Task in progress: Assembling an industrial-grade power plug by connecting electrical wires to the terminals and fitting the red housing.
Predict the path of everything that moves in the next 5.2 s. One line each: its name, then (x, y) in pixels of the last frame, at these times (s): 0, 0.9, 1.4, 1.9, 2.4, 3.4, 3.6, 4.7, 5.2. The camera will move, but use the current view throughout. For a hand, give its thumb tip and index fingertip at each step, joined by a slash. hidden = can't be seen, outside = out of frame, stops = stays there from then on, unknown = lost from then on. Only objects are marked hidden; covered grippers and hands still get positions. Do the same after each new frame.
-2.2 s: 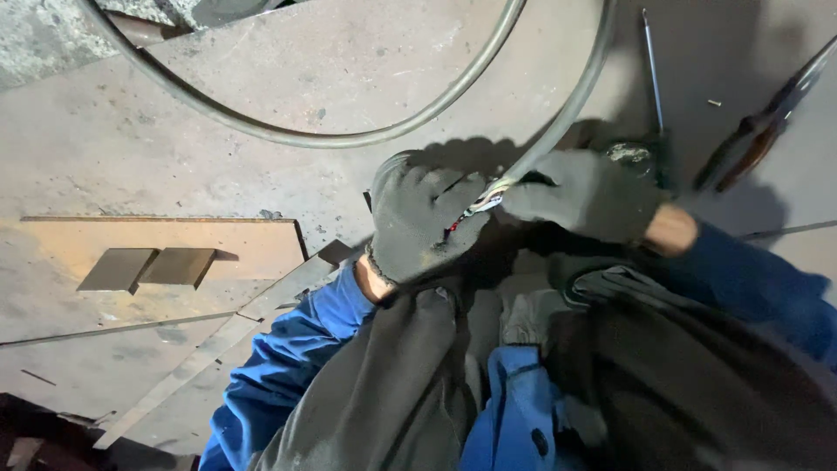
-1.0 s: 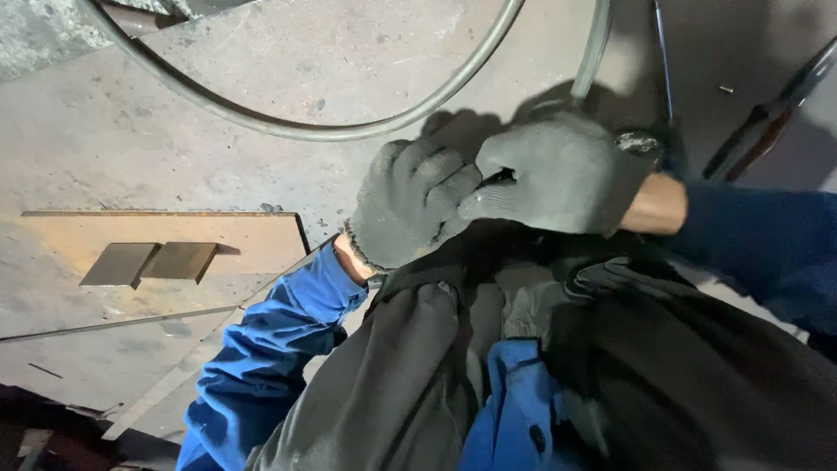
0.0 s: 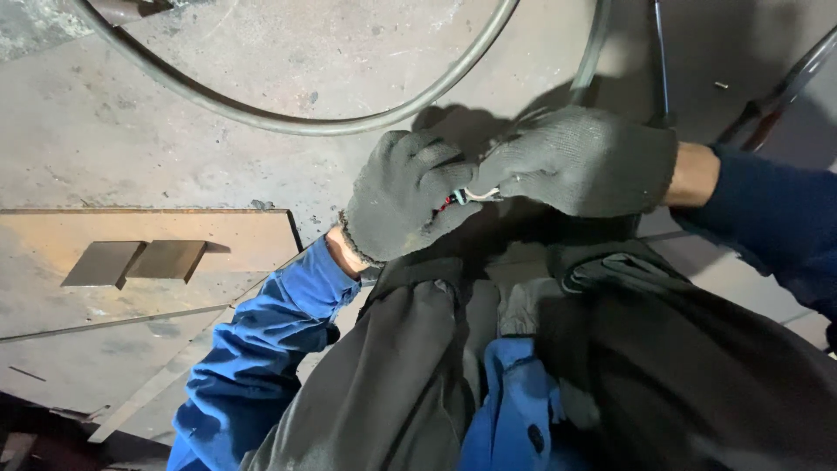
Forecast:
thick grey power cable: (590, 59) (591, 55) (596, 54) (593, 75) (583, 66) (571, 69) (572, 67) (568, 59) (569, 54)
small metal cable clamp: (460, 196) (459, 191) (479, 190) hidden hidden (504, 153) (508, 158) (510, 132) (512, 136)
left hand: (476, 199)/(468, 170) (475, 200)/(477, 162) (470, 176)/(467, 177) (472, 218)/(464, 192) (464, 226)/(486, 212) (512, 175)/(482, 182) (509, 172)/(486, 176) (509, 154)/(502, 140) (510, 154)/(508, 121)
right hand: (521, 184)/(505, 176) (491, 192)/(487, 180) (485, 190)/(498, 173) (492, 215)/(492, 207) (498, 221)/(493, 209) (510, 176)/(519, 153) (505, 167)/(512, 145) (526, 155)/(533, 142) (528, 150)/(532, 126)

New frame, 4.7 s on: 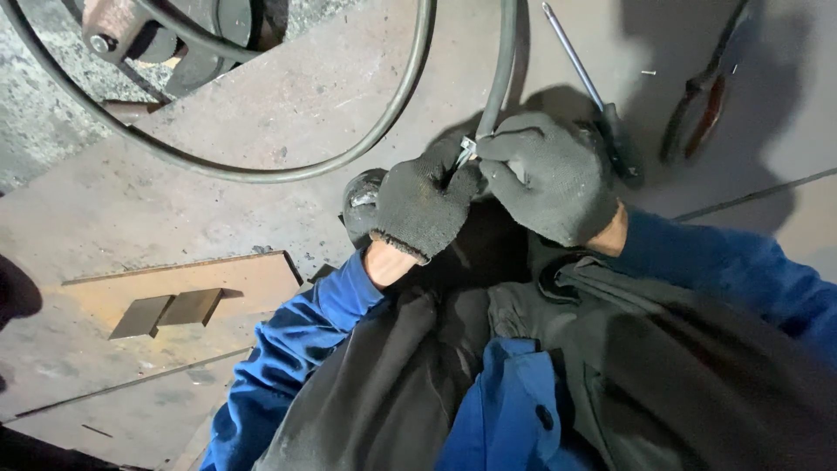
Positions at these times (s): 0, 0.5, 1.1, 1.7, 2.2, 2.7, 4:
thick grey power cable: (501, 81) (499, 78) (501, 70) (504, 49) (507, 48) (507, 51) (502, 55)
small metal cable clamp: (468, 148) (470, 151) (466, 151) (474, 122) (478, 121) (481, 124) (469, 125)
screwdriver with dark teal handle: (595, 97) (595, 97) (595, 97) (611, 122) (593, 108) (584, 97) (611, 124)
small silver screw: (647, 73) (647, 73) (647, 73) (628, 94) (494, 133) hidden hidden
left hand: (471, 166)/(465, 157) (469, 166)/(465, 139) (462, 168)/(458, 127) (468, 142)/(463, 99) (480, 137)/(471, 97) (480, 139)/(471, 99) (467, 149)/(474, 119)
right hand: (484, 165)/(488, 152) (485, 160)/(488, 141) (593, 128)/(583, 98) (642, 104)/(634, 99) (502, 142)/(501, 126) (505, 125)/(501, 108) (626, 151)/(625, 145)

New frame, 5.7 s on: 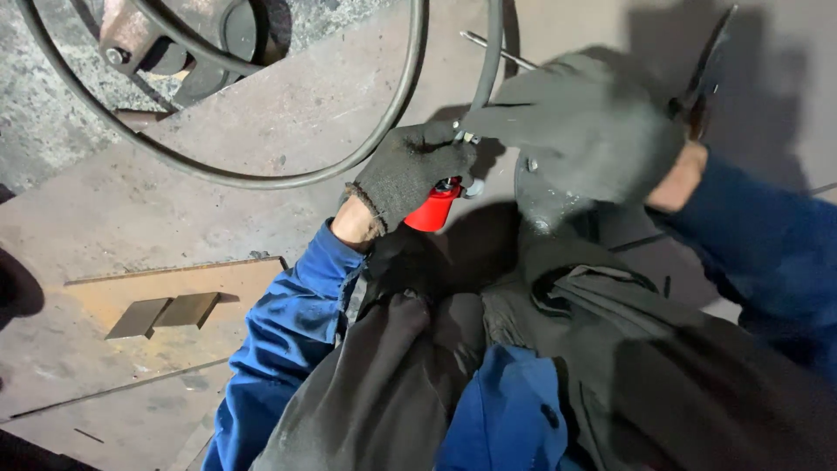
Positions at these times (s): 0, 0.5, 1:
left hand: (459, 166)/(470, 153) (468, 166)/(480, 155) (454, 186)/(470, 167)
right hand: (580, 109)/(514, 99) (564, 94)/(525, 87) (508, 147)/(470, 123)

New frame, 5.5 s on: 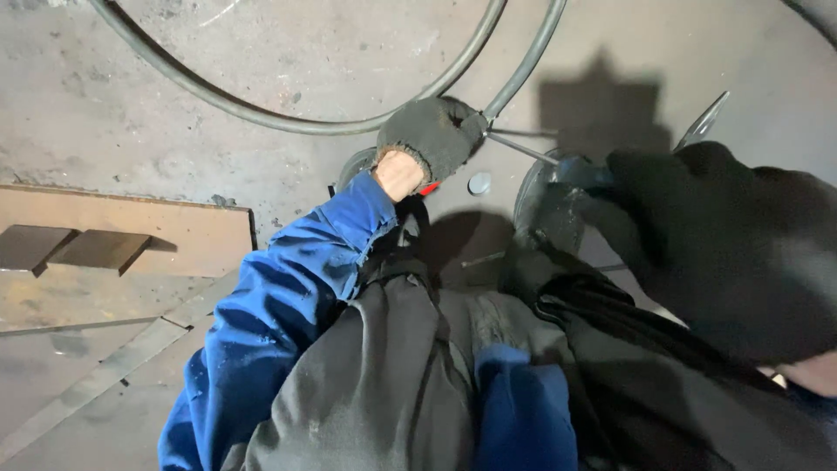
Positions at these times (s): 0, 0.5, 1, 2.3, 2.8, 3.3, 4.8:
thick grey power cable: (527, 65) (524, 62) (525, 60) (528, 50) stops
left hand: (481, 123)/(472, 129) (473, 121)/(466, 129) (465, 116)/(453, 136) (469, 115)/(456, 130) (469, 113)/(465, 128) (469, 114)/(459, 129) (482, 113)/(472, 125)

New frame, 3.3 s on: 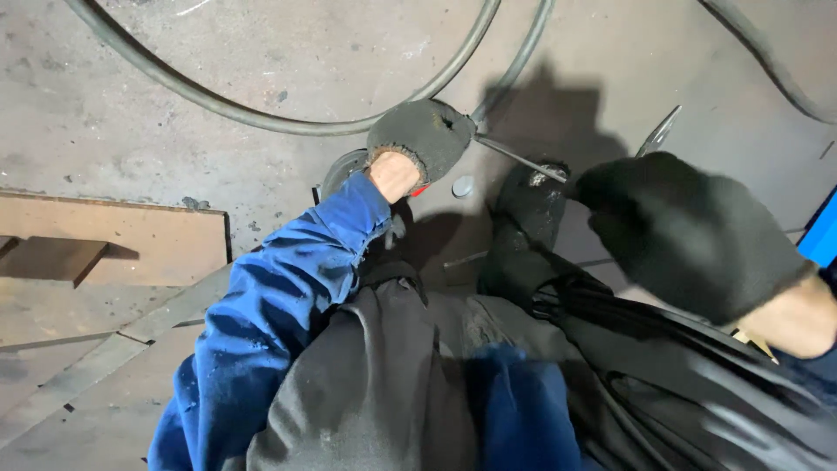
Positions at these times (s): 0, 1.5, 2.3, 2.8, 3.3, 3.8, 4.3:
screwdriver with dark teal handle: (560, 178) (556, 176) (560, 169) (558, 171) (559, 184) (564, 182) (579, 168)
left hand: (460, 123)/(448, 137) (472, 123)/(460, 134) (464, 120)/(452, 142) (463, 119)/(451, 141) (460, 125)/(452, 142) (457, 123)/(448, 146) (464, 141)/(460, 134)
right hand: (607, 211)/(592, 181) (607, 244)/(602, 186) (639, 236)/(606, 192) (603, 202)/(609, 181) (570, 241)/(585, 198) (606, 222)/(599, 186) (633, 216)/(600, 179)

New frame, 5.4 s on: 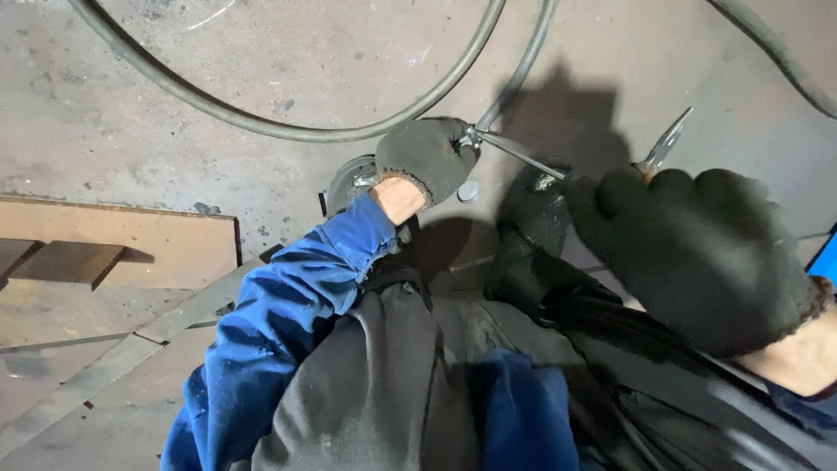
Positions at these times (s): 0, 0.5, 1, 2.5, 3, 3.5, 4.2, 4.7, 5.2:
screwdriver with dark teal handle: (561, 177) (547, 177) (531, 178) (557, 189) (552, 188) (552, 191) (561, 180) (559, 176) (546, 171)

